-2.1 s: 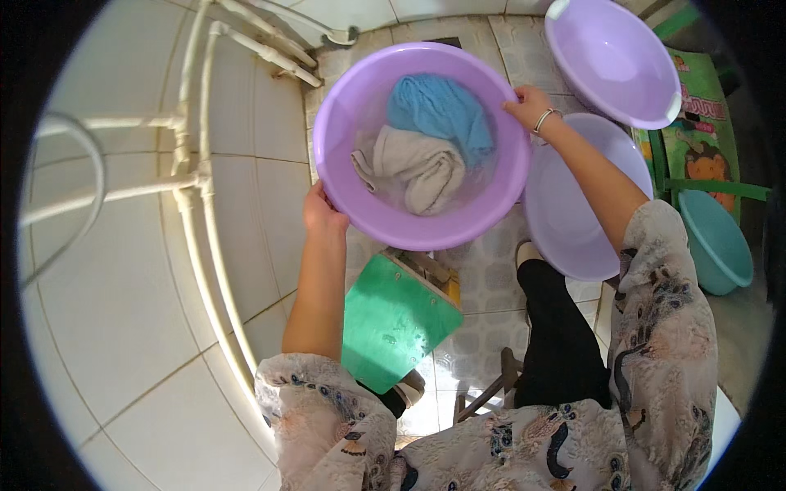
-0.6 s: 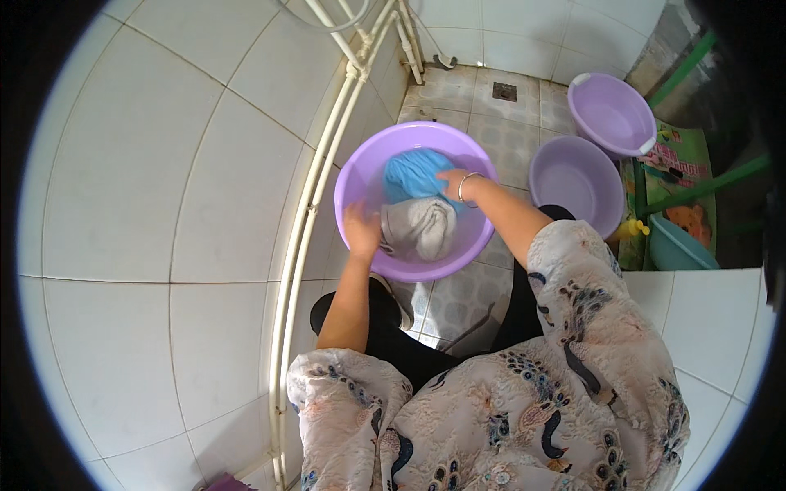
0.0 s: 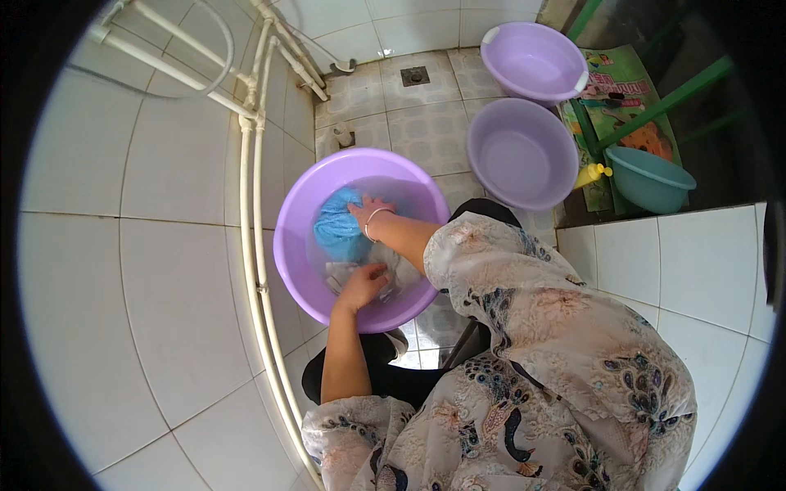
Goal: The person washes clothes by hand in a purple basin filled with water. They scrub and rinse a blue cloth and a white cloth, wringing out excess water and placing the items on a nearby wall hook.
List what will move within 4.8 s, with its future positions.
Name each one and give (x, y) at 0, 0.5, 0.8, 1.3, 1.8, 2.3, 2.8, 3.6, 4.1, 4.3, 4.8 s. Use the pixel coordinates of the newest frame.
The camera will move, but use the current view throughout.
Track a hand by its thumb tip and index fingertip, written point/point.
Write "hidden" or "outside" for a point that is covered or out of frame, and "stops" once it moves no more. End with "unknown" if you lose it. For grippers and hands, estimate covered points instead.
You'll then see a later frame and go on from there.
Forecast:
bright purple basin: (362, 239) (362, 239) (362, 239) (361, 240) (365, 240) (367, 236) (361, 237) (403, 162) (457, 139) (461, 140) (471, 127)
blue cloth: (340, 222) (346, 228) (358, 222) (372, 212) (336, 181) (357, 268) (511, 143) stops
white cloth: (378, 268) (382, 261) (389, 251) (524, 167) stops
left hand: (387, 279)/(383, 265) (391, 283)/(381, 266) (388, 281)/(379, 263) (347, 277)/(338, 260) (300, 290)/(299, 281) (295, 287)/(297, 279) (313, 294)/(312, 293) (326, 204)/(326, 200) (392, 124)/(387, 118) (409, 110)/(406, 105) (459, 74)/(451, 68)
right hand: (371, 233)/(352, 205) (384, 231)/(378, 221) (406, 218)/(399, 214) (393, 189)/(377, 186) (282, 200)/(271, 197) (396, 311)/(379, 320) (425, 195)/(432, 183) (481, 148)/(489, 142) (515, 169)/(520, 169) (510, 179)/(513, 180) (507, 182)/(504, 183)

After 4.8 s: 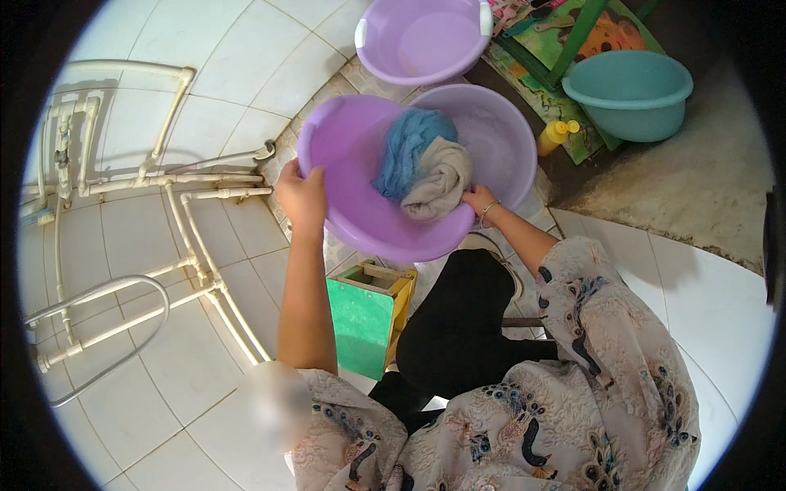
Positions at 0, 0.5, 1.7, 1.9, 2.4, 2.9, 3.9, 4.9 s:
bright purple basin: (381, 182) (394, 159) (238, 203) (242, 243) (245, 316) (245, 317) (266, 377) hidden
left hand: (316, 169)/(309, 161) (379, 87)/(369, 83) (117, 242)/(108, 227) (130, 284)/(137, 288) (258, 391)/(244, 384) (246, 369)/(238, 359) (304, 419)/(290, 407) (329, 394)/(324, 385)
right hand: (459, 195)/(458, 194) (443, 196)/(439, 198) (354, 178)/(350, 173) (339, 193)/(338, 195) (299, 214)/(293, 187) (244, 234)/(254, 220) (226, 310)/(224, 298) unknown

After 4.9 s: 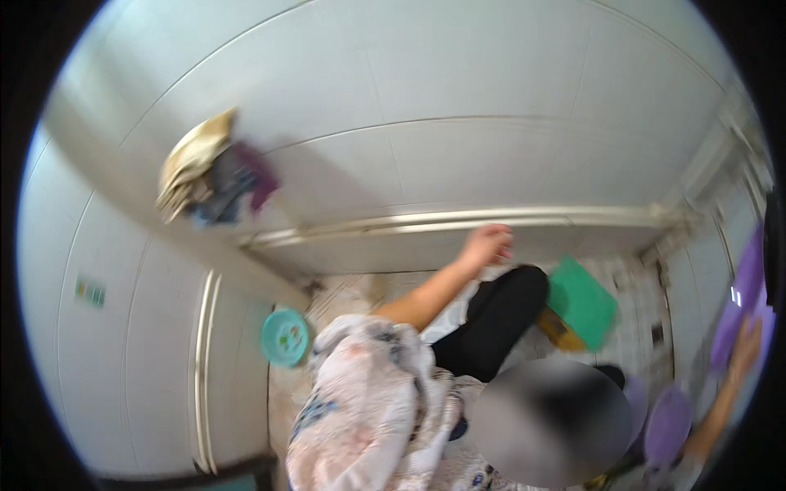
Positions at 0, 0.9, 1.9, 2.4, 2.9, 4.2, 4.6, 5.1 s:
bright purple basin: hidden (688, 256) (317, 279) (344, 331) (334, 329) (282, 309) stops
bundle of beige checked and blue towels: (203, 174) (203, 174) (203, 174) (203, 174) (203, 174) (119, 181) (237, 264) (314, 292)
left hand: (505, 233)/(507, 229) (586, 242)/(580, 233) (298, 344)/(304, 340) (340, 379)/(342, 377) (318, 375)/(317, 379) (113, 192)/(119, 169) (190, 255)/(207, 240) (266, 299)/(267, 294)

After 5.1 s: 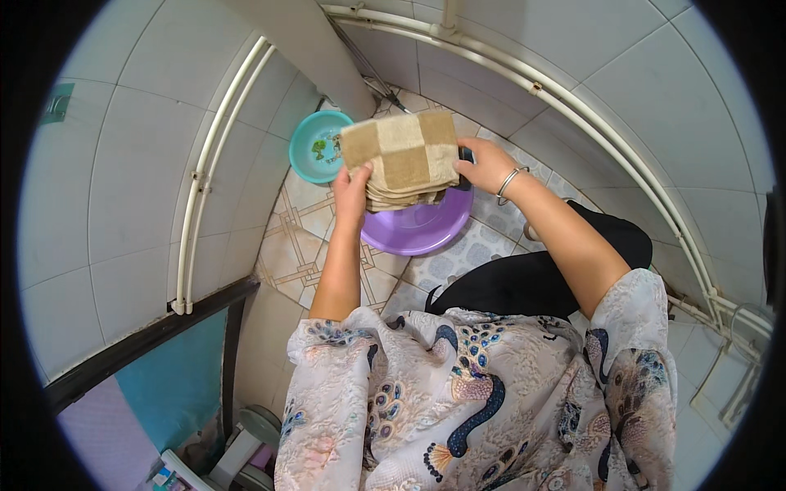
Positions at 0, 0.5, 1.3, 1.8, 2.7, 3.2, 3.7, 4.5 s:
pale lavender basin: hidden hidden (579, 402) (550, 381) (623, 352) (632, 283) stops
blue cloth: hidden hidden (578, 387) (578, 387) (578, 387) (578, 387) (578, 387) (612, 250)
bundle of beige checked and blue towels: (403, 157) (400, 190) hidden hidden hidden hidden hidden hidden
left hand: (367, 168)/(365, 159) (357, 208)/(349, 202) (667, 257)/(668, 256) (575, 349)/(581, 343) (645, 297)/(640, 302) (642, 208)/(637, 218) (654, 208)/(655, 195) (625, 251)/(627, 232)
right hand: (455, 163)/(458, 143) (596, 123)/(592, 112) (610, 429)/(607, 424) (520, 418)/(516, 423) (603, 398)/(598, 403) (631, 331)/(625, 338) (633, 319)/(642, 320) (616, 273)/(627, 289)

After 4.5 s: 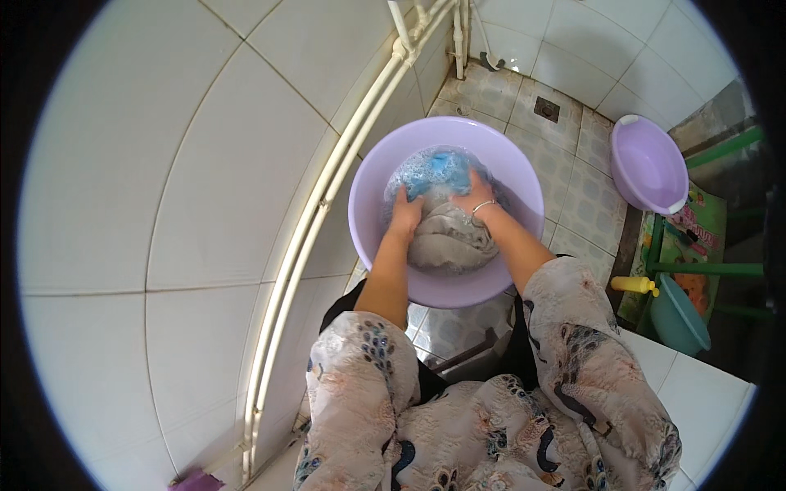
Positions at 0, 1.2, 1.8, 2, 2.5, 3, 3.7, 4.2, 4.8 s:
blue cloth: (437, 173) (440, 193) (438, 195) (460, 193) (481, 192) (458, 196) (459, 185) (460, 195) (422, 191)
left hand: (422, 195)/(403, 184) (401, 187)/(395, 187) (455, 222)/(443, 185) (446, 208)/(440, 186) (445, 219)/(438, 177) (441, 202)/(433, 170) (432, 190)/(433, 186) (432, 186)/(437, 183) (363, 162)/(385, 168)
right hand: (452, 198)/(474, 167) (476, 183)/(474, 153) (444, 189)/(455, 195) (454, 169)/(472, 183) (466, 165)/(460, 169) (461, 175)/(458, 178) (473, 158)/(471, 167) (465, 154)/(459, 162) (457, 215)/(470, 205)

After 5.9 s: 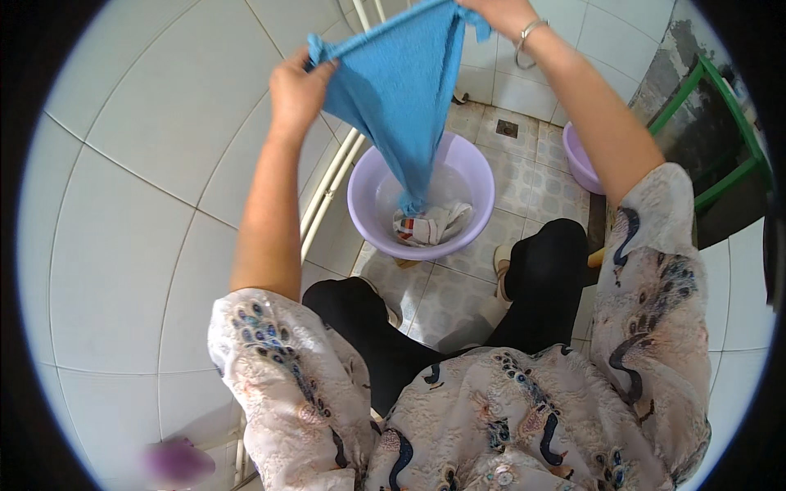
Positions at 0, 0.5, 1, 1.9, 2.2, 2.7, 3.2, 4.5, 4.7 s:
blue cloth: (399, 92) (408, 111) (424, 177) (441, 213) (431, 192) (431, 213) (432, 220) (432, 219) (426, 216)
left hand: (332, 62)/(324, 58) (327, 90)/(322, 84) (388, 154)/(385, 148) (414, 181)/(406, 191) (367, 148)/(376, 151) (378, 177)/(381, 180) (386, 163)/(386, 167) (394, 175)/(394, 175) (392, 155)/(395, 153)
right hand: (458, 6)/(460, 7) (448, 20)/(452, 17) (460, 136)/(466, 140) (452, 180)/(457, 179) (446, 139)/(457, 140) (444, 156)/(448, 152) (421, 172)/(438, 170) (422, 164)/(436, 169) (380, 146)/(397, 153)

